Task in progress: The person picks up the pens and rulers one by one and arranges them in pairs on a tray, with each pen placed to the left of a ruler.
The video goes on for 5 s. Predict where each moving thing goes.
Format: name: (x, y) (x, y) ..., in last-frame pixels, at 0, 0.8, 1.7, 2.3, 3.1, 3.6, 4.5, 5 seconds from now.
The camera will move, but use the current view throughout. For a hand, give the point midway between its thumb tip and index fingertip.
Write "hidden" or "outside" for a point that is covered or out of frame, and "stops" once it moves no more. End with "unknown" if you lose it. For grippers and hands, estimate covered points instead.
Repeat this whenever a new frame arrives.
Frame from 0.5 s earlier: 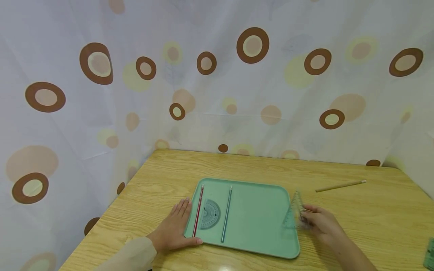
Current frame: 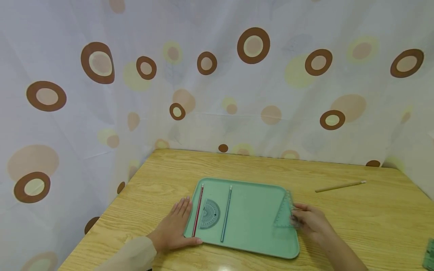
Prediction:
clear green triangle ruler: (285, 213) (271, 213) (252, 218) (247, 219) (240, 220) stops
right hand: (293, 205) (279, 206) (262, 208) (257, 208) (256, 210) (261, 206) (276, 199) (286, 197)

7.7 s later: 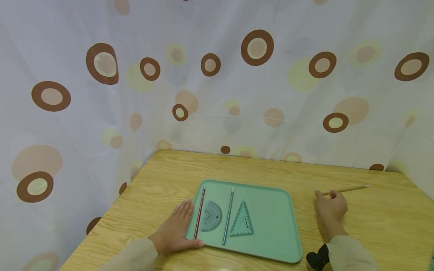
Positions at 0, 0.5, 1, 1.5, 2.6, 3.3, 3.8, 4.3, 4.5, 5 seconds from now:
yellow pencil: (344, 190) (344, 190) (345, 190) (346, 190) (347, 193) (345, 197) (342, 199) (340, 201) stops
right hand: (325, 189) (331, 189) (331, 191) (332, 193) (330, 196) (329, 202) (328, 205) (327, 208) (327, 209) (332, 201)

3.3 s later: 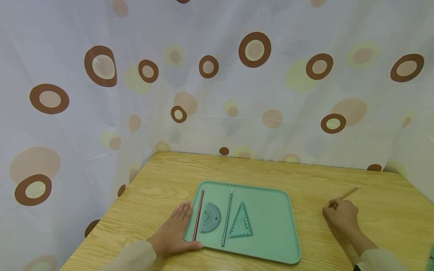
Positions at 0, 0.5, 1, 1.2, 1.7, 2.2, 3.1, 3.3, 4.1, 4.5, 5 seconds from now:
yellow pencil: (343, 197) (340, 199) (338, 201) (337, 201) (335, 202) (336, 203) (337, 204) (338, 205) (336, 206) (335, 208) (333, 209)
right hand: (328, 202) (327, 205) (326, 208) (326, 210) (330, 202) (334, 196) (335, 200) (336, 199) (336, 202) (334, 204) (333, 207)

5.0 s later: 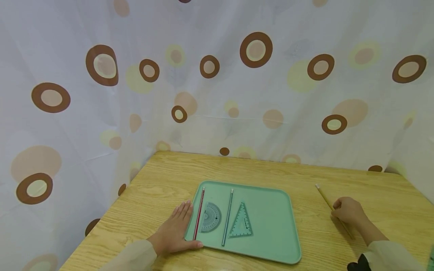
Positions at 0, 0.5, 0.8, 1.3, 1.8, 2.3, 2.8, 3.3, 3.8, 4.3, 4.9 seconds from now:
yellow pencil: (334, 209) (332, 209) (331, 209) (327, 205) (324, 199) (321, 196) (318, 197) (311, 200) (306, 203) (300, 205) (293, 209)

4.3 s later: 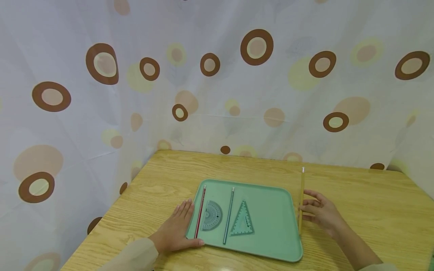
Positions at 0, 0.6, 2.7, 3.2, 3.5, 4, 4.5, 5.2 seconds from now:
yellow pencil: (301, 203) (294, 207) (268, 217) (263, 218) (263, 218) (261, 220) (257, 219) (257, 219)
right hand: (301, 196) (293, 201) (271, 212) (267, 213) stops

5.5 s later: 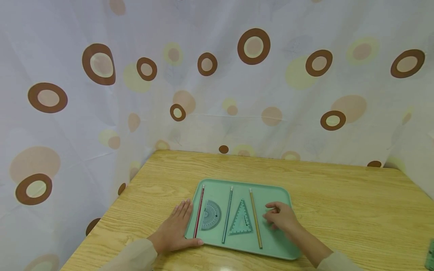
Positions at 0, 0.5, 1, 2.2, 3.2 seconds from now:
right hand: (268, 209) (278, 205) (292, 203) (328, 206) (352, 211)

